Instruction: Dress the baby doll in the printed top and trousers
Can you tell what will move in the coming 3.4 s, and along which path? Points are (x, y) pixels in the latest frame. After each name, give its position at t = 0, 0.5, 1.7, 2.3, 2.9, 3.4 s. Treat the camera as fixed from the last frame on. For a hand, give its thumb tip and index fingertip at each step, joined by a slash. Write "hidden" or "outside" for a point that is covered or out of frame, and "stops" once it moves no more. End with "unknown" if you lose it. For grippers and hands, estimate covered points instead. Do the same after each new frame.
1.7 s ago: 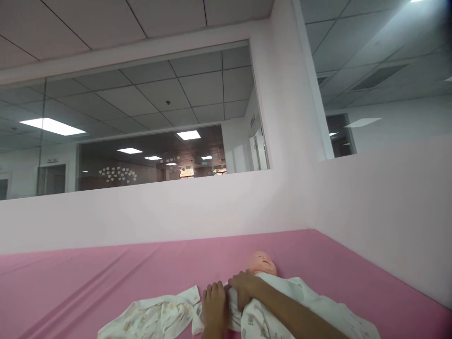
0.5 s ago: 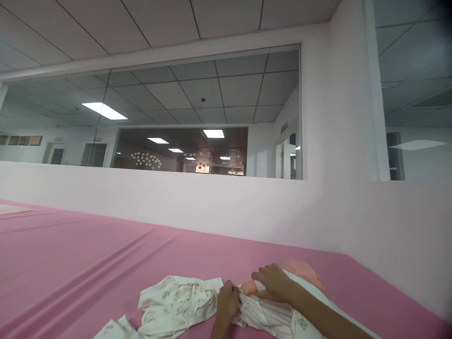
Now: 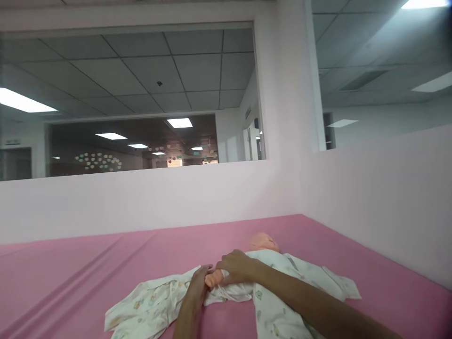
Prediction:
baby doll: (272, 278) (275, 274) (273, 276) (271, 270) stops
green-print baby top: (276, 283) (318, 277) (335, 290) (343, 294) stops
right hand: (221, 285)/(220, 275) (326, 261)/(331, 271) (321, 261)/(325, 257) (341, 265)/(336, 267) unknown

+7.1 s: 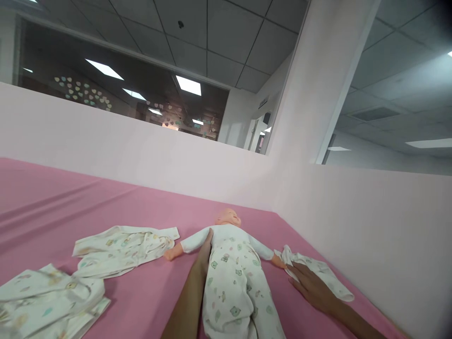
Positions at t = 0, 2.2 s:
baby doll: (230, 247) (243, 250)
green-print baby top: (316, 273) (328, 270)
left hand: (242, 212)/(239, 210) (231, 254)/(222, 258)
right hand: (294, 278)/(287, 265) (267, 274)/(258, 250)

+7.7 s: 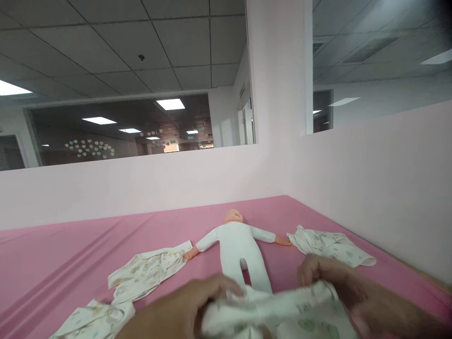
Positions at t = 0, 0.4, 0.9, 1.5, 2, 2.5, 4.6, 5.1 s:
green-print baby trousers: (279, 315) (261, 281) (261, 308) (256, 320) (261, 230) (287, 263) (276, 306) (285, 211)
left hand: outside/(238, 312) (224, 261)/(220, 253) (221, 268)/(193, 269) (196, 247)/(165, 253) (224, 163)/(211, 180) (258, 173)/(249, 172) (256, 263)/(245, 243) (243, 270)/(234, 259)
right hand: (342, 338)/(313, 298) (276, 227)/(269, 232) (297, 249)/(294, 258) (309, 237)/(332, 241) (263, 164)/(277, 170) (251, 181)/(252, 180) outside/(247, 278) (287, 204)/(285, 208)

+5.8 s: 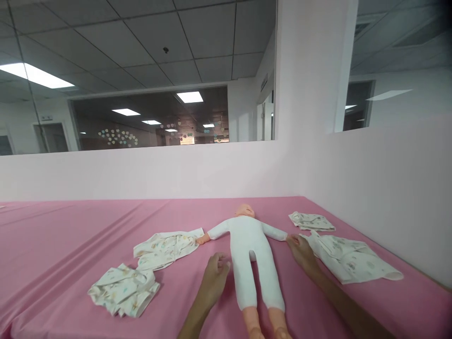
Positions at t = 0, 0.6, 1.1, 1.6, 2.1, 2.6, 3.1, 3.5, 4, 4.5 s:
yellow-print baby top: (166, 248) (171, 247) (177, 251) (196, 267) (210, 267) (251, 257) (231, 238) (224, 233) (222, 234) (221, 235)
left hand: (230, 261)/(228, 258) (164, 243)/(165, 242) unknown
right hand: (288, 238)/(287, 237) (286, 241)/(286, 237) (260, 227)/(260, 217) (226, 262)/(220, 220) (225, 248)/(224, 250) (236, 229)/(236, 229) (238, 224)/(246, 231) (261, 237)/(266, 239) unknown

